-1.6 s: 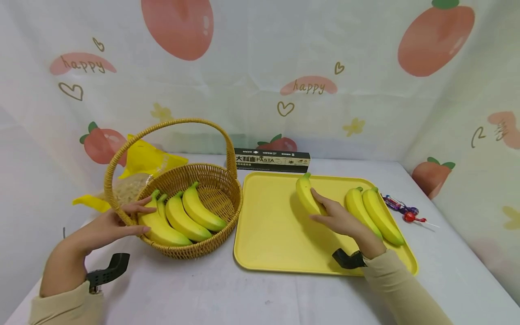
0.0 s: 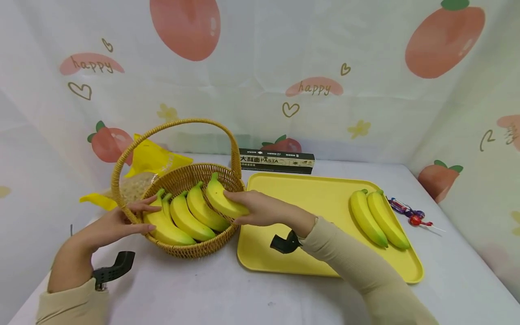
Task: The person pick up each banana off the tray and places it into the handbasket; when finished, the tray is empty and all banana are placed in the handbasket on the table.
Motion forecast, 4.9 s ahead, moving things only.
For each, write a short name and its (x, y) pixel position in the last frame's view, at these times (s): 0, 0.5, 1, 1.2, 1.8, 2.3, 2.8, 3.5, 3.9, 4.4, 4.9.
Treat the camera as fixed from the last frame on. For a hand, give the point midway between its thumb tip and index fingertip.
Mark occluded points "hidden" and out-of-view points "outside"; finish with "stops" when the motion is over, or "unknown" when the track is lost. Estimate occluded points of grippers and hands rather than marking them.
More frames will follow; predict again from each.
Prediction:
yellow banana: (222, 200) (198, 206) (184, 209) (182, 216) stops
right hand: (225, 208) (194, 205) (177, 209) (175, 214) (176, 213) (185, 212) (219, 208) (286, 216) (319, 212) (356, 206) (363, 207)

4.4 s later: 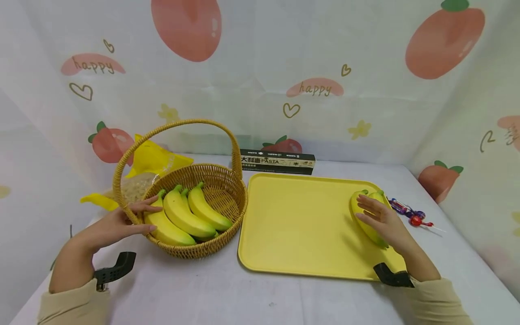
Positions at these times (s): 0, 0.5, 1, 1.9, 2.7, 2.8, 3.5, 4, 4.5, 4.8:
yellow banana: (362, 220) (362, 220) (361, 220) (356, 218) (346, 207) (343, 205) (310, 200) (275, 202) (233, 196) (214, 193)
right hand: (357, 206) (364, 207) (361, 212) (357, 219) (347, 212) (344, 211) (313, 207) (280, 211) (238, 203) (214, 198)

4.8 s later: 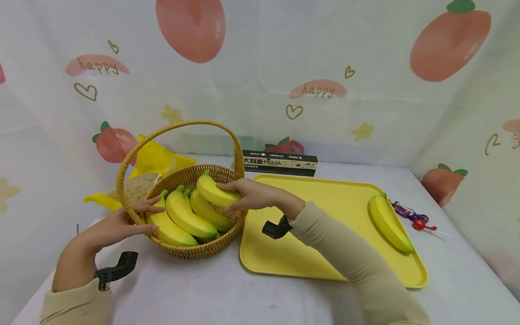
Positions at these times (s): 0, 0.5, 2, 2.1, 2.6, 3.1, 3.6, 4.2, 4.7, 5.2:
yellow banana: (216, 194) (204, 201) (202, 206) stops
right hand: (217, 199) (200, 201) (225, 197) (233, 199) (269, 220) (305, 224) (353, 219) (400, 209) (404, 213) (393, 218)

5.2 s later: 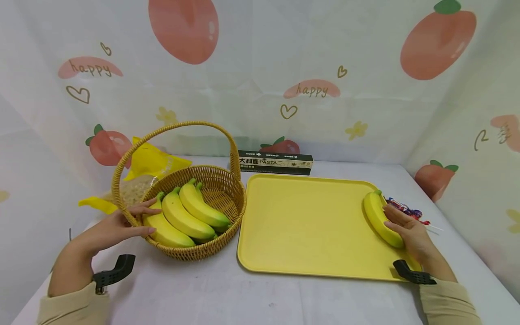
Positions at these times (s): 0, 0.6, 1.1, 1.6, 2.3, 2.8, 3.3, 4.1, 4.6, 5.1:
yellow banana: (380, 219) (380, 219) (379, 220) (379, 215) (358, 205) (342, 201) (317, 198) (275, 198) (258, 200) (238, 198)
right hand: (387, 214) (381, 217) (378, 219) (379, 216) (357, 205) (339, 203) (317, 202) (279, 206) (263, 208) (242, 203)

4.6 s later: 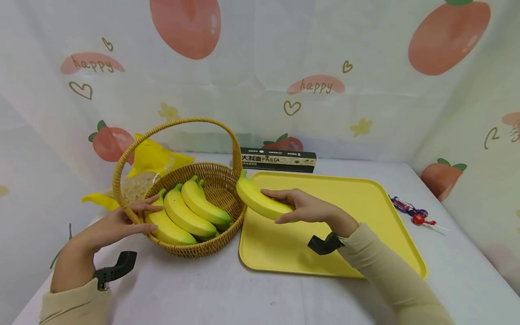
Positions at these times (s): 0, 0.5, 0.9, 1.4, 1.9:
yellow banana: (259, 200) (239, 197) (222, 190) (214, 190) (213, 192)
right hand: (265, 207) (244, 202) (223, 193) (211, 188) (207, 191)

